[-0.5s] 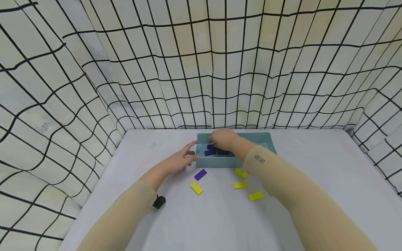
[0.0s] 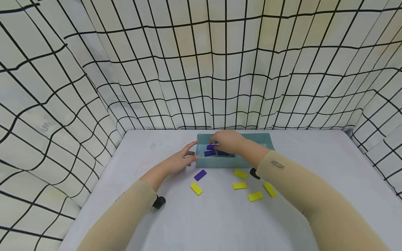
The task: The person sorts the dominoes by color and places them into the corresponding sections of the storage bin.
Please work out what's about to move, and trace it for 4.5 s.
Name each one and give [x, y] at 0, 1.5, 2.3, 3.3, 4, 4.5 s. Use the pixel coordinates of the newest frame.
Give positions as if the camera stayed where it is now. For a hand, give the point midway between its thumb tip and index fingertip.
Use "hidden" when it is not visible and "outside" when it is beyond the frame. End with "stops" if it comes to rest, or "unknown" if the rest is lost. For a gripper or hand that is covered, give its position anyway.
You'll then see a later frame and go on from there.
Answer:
purple domino: [200, 175] [200, 175] [200, 176] [202, 175] [220, 152] [220, 145]
right hand: [204, 147] [196, 177] [192, 178] [194, 177] [207, 155] [210, 147]

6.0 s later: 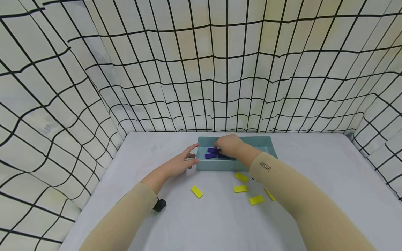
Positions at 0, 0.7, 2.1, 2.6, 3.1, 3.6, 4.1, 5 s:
yellow domino: [270, 194] [270, 194] [270, 194] [270, 194] [270, 194] [271, 192] [271, 189] [273, 175]
right hand: [210, 150] [209, 146] [239, 161] [255, 175] [259, 189] [260, 194] [260, 191] [264, 177]

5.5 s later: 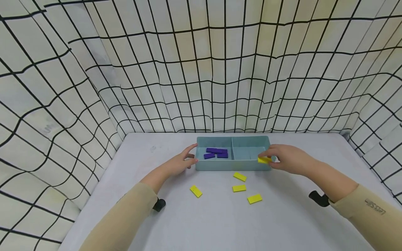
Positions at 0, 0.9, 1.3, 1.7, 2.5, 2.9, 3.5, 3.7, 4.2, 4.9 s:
yellow domino: [264, 160] [247, 150] [245, 153] [242, 154] stops
right hand: [256, 162] [238, 152] [236, 154] [235, 154] [233, 152] [233, 151] [240, 153] [242, 157] [245, 174] [244, 196]

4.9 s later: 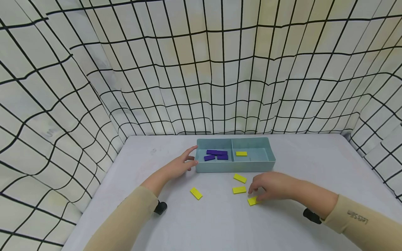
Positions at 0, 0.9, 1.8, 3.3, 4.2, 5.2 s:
yellow domino: [254, 200] [255, 199] [256, 179] [255, 154] stops
right hand: [244, 197] [244, 202] [246, 181] [247, 156] [245, 155] [243, 150]

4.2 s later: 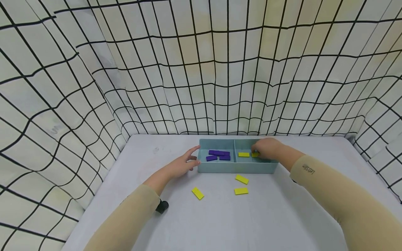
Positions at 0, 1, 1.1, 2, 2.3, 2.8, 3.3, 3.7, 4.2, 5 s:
yellow domino: [241, 191] [241, 191] [241, 191] [241, 191] [241, 191] [241, 191] [241, 191] [242, 191] [244, 181] [250, 157]
right hand: [247, 156] [246, 151] [246, 151] [242, 168] [240, 178] [235, 189] [233, 192] [233, 192] [234, 182] [240, 158]

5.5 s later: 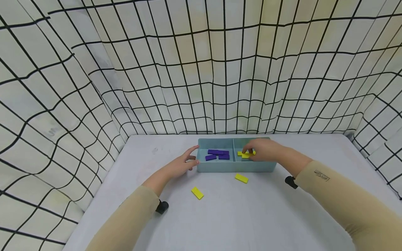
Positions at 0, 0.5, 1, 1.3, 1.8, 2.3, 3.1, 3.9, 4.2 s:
right hand: [238, 156] [237, 158] [237, 158] [237, 157] [237, 152] [239, 151] [243, 171] [237, 180] [232, 180]

